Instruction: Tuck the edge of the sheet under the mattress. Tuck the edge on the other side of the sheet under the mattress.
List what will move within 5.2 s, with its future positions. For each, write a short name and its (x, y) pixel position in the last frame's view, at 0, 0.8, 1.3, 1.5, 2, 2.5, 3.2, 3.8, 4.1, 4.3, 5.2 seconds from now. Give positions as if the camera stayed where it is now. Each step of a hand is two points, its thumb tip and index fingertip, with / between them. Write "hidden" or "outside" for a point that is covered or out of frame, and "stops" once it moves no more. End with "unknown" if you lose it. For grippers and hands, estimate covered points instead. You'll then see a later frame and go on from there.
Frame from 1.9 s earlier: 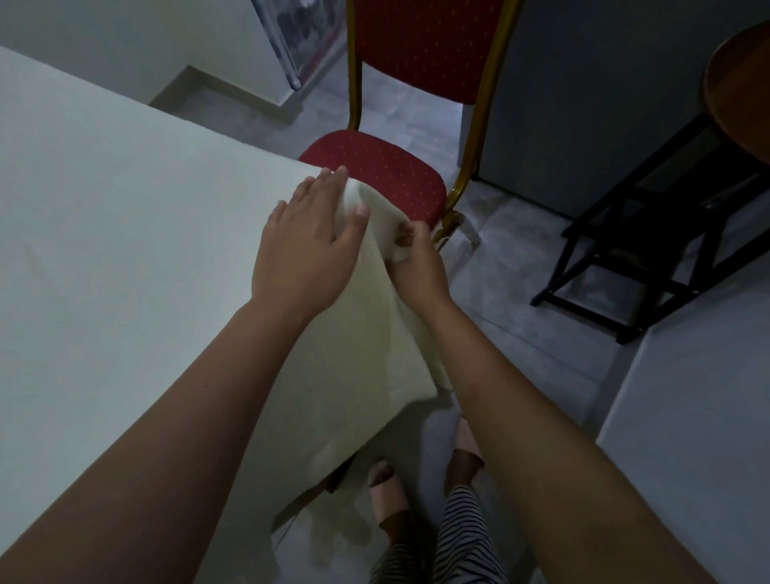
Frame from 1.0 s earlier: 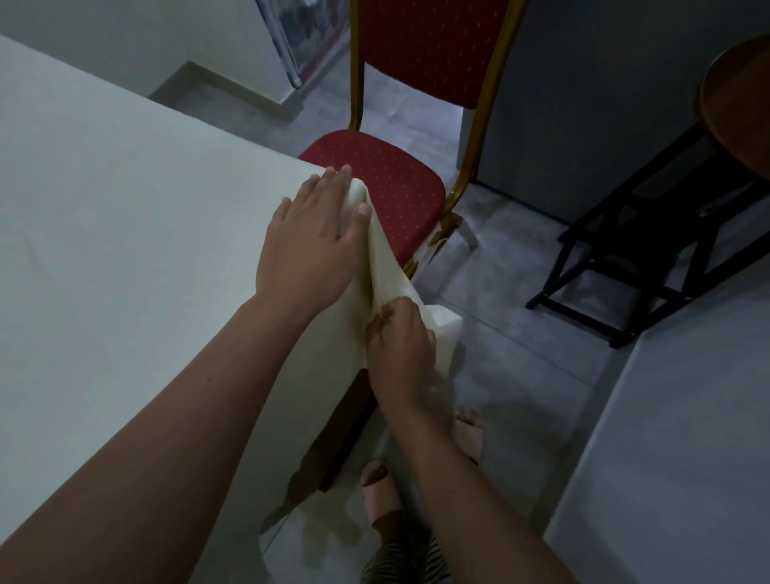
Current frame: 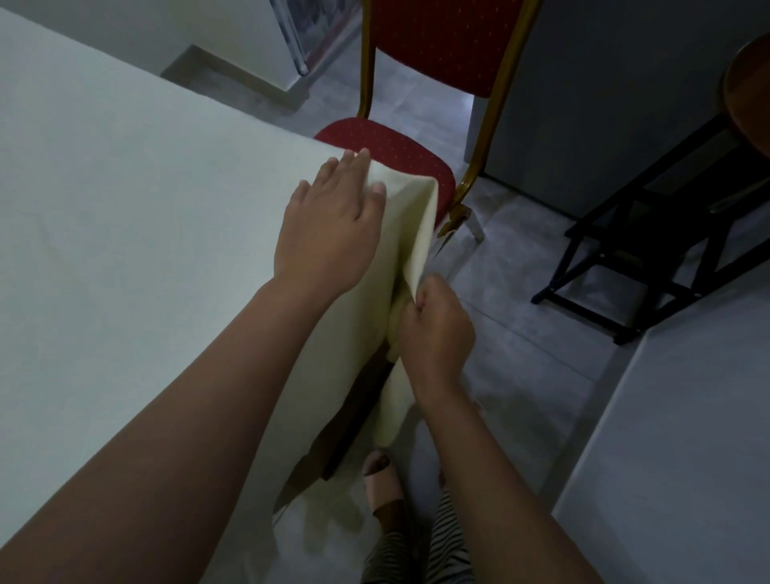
cream cloth sheet: (132, 235) outside outside outside outside outside outside outside outside outside outside
left hand: (374, 182)/(363, 145) (178, 323)/(160, 263) outside outside outside outside outside outside outside outside outside
right hand: (425, 303)/(420, 309) (415, 363)/(417, 372) (153, 423)/(157, 437) (79, 540)/(71, 510) outside/(54, 548) outside (176, 534)/(135, 459) (187, 514)/(136, 445) (190, 513)/(138, 445) (192, 505)/(142, 438) (213, 494)/(173, 425)

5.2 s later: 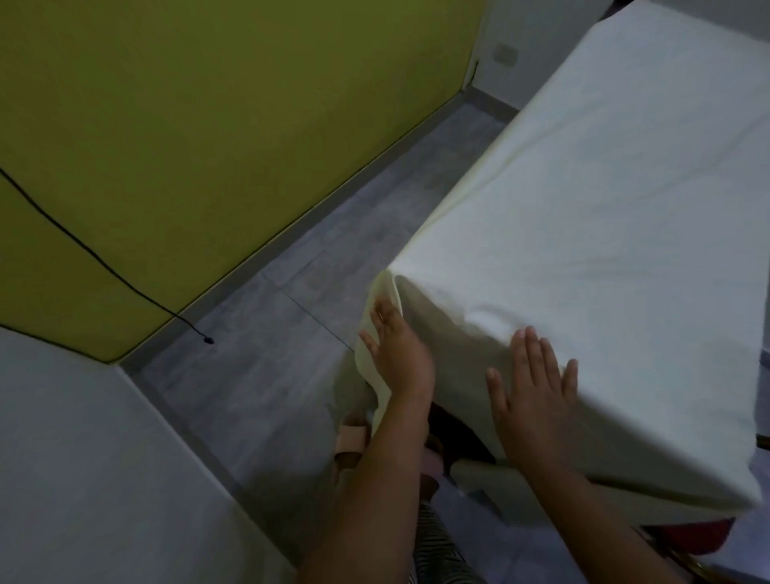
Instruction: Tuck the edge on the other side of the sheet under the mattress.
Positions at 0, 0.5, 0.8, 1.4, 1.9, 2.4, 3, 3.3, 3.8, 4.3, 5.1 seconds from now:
cream cloth sheet: (614, 235) (640, 247) (628, 228) (564, 175) (595, 185) (617, 223) (602, 223) (603, 227) (608, 228) (617, 234) (636, 240)
left hand: (390, 337)/(370, 297) (376, 373)/(372, 344) (314, 275)/(316, 256) (290, 256)/(297, 242) (380, 285)/(385, 283) (357, 320)/(358, 313) (379, 286)/(375, 300) (380, 304)/(378, 315) (388, 320)/(385, 327) (368, 337)/(374, 325) (379, 207)/(387, 207)
right hand: (493, 370)/(521, 337) (485, 324)/(499, 294) (413, 248)/(423, 222) (363, 247)/(370, 218) (398, 244)/(411, 228) (445, 275)/(452, 257) (480, 327)/(492, 298) (471, 333)/(483, 299) (475, 336)/(491, 302) (485, 320)/(502, 291) (461, 248)/(482, 238)

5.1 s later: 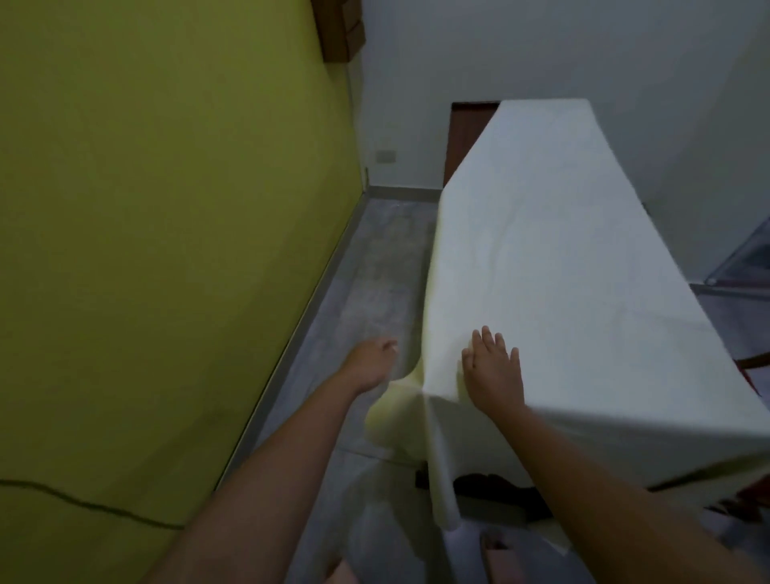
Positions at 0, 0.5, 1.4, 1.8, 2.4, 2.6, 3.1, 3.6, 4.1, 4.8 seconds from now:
cream cloth sheet: (559, 259) (559, 259) (559, 259) (559, 259) (559, 259) (559, 259) (564, 245) (537, 225) (530, 234) (529, 218)
left hand: (392, 347)/(394, 340) (368, 286)/(369, 285) (395, 173)/(400, 167) (416, 143)/(421, 140) (473, 101)/(480, 96) (496, 100)/(505, 93) (518, 102)/(532, 99) (462, 103)/(476, 101) (415, 124)/(424, 129) (457, 99)/(467, 101)
right hand: (470, 348)/(477, 330) (430, 307)/(446, 295) (427, 190)/(445, 189) (446, 157)/(464, 157) (493, 122)/(508, 125) (508, 118)/(523, 123) (512, 120)/(529, 124) (463, 114)/(482, 124) (439, 117)/(452, 129) (440, 129)/(455, 138)

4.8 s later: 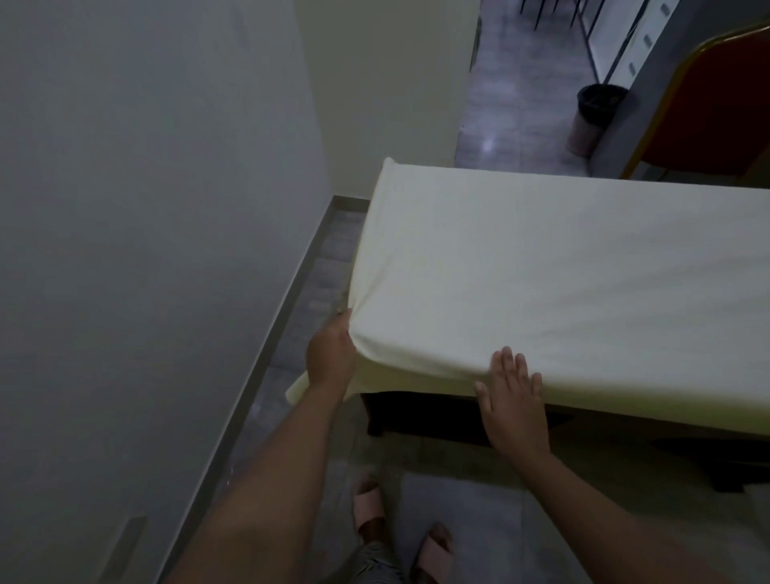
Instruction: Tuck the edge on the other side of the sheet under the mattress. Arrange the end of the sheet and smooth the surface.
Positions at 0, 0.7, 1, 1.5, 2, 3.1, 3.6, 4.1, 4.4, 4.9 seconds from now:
cream cloth sheet: (577, 289) (601, 297) (601, 285) (655, 298) (559, 274) (567, 280) (579, 258) (523, 254) (521, 253) (503, 235)
left hand: (342, 326)/(346, 308) (348, 312)/(334, 299) (345, 314)/(346, 298) (368, 303)/(347, 271) (360, 317)/(345, 291) (362, 314)/(348, 284) (425, 336)/(455, 314) (430, 379)/(467, 366) (431, 377)/(467, 365) (430, 367)/(466, 374)
right hand: (481, 379)/(499, 353) (490, 358)/(510, 333) (485, 361)/(510, 337) (483, 355)/(505, 340) (452, 359)/(482, 343) (430, 386)/(442, 341) (365, 381)/(370, 375) (361, 381)/(356, 389) (347, 368)/(354, 372) (336, 385)/(338, 380)

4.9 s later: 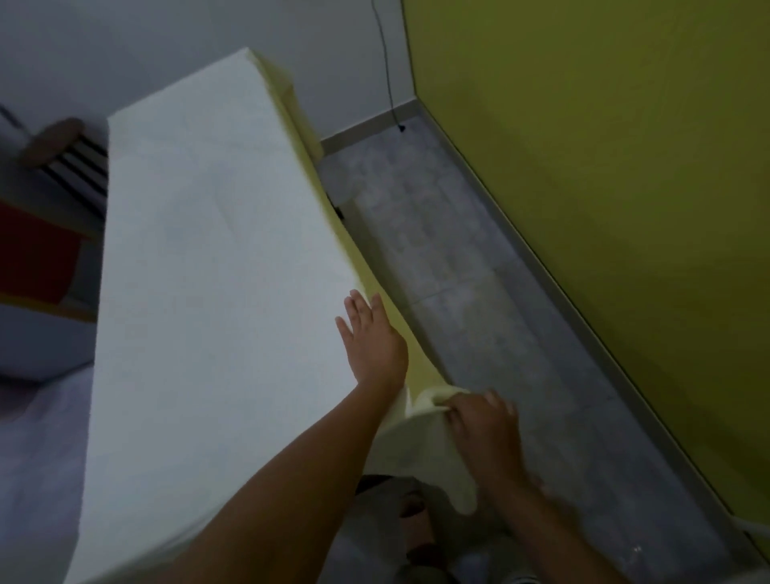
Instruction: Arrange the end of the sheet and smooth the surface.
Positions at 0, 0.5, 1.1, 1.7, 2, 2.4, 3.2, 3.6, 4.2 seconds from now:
cream cloth sheet: (217, 283) (219, 281) (208, 300) (197, 329) (197, 321) (204, 328) (121, 335) (105, 350) (114, 386)
left hand: (381, 322)/(370, 289) (418, 327)/(401, 292) (423, 372)/(430, 344) (412, 369)/(412, 334) (411, 371)/(411, 336) (416, 371)/(415, 337) (136, 477)/(122, 442) (54, 553)/(44, 525) outside
right hand: (453, 412)/(447, 414) (516, 430)/(515, 437) (418, 439)/(430, 421) (444, 439)/(447, 421) (453, 456)/(456, 434) (433, 478)/(438, 452) (297, 486)/(297, 451) (136, 532)/(150, 484) (154, 548)/(157, 497)

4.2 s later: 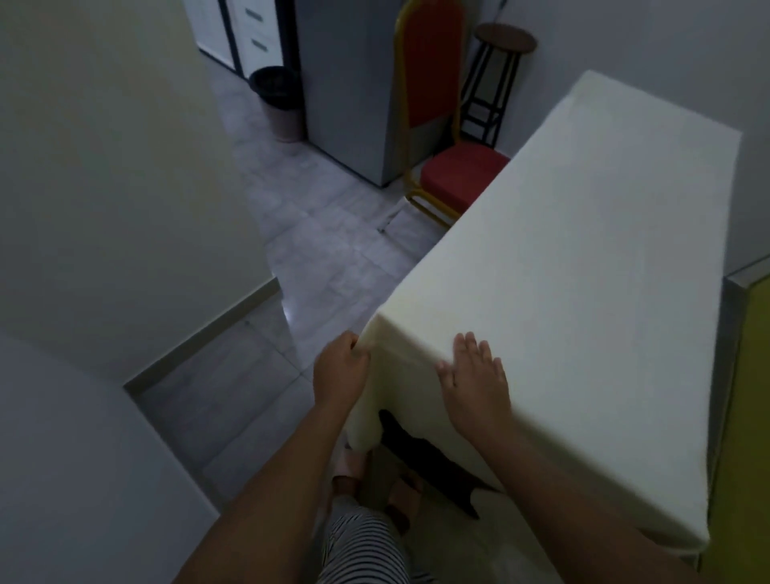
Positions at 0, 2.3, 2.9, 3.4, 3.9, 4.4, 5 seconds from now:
cream cloth sheet: (584, 271) (581, 279) (617, 266) (613, 246) (560, 227) (556, 199) (581, 228)
left hand: (361, 349)/(356, 360) (375, 410)/(374, 411) (372, 380)/(384, 385) (410, 280)/(414, 262) (399, 242)/(418, 233) (393, 203)/(408, 204) (499, 197)/(517, 196)
right hand: (444, 360)/(462, 334) (446, 369)/(456, 341) (463, 324)/(468, 308) (450, 295)/(463, 279) (440, 279)/(472, 285) (438, 268)/(467, 283) (494, 223)/(521, 236)

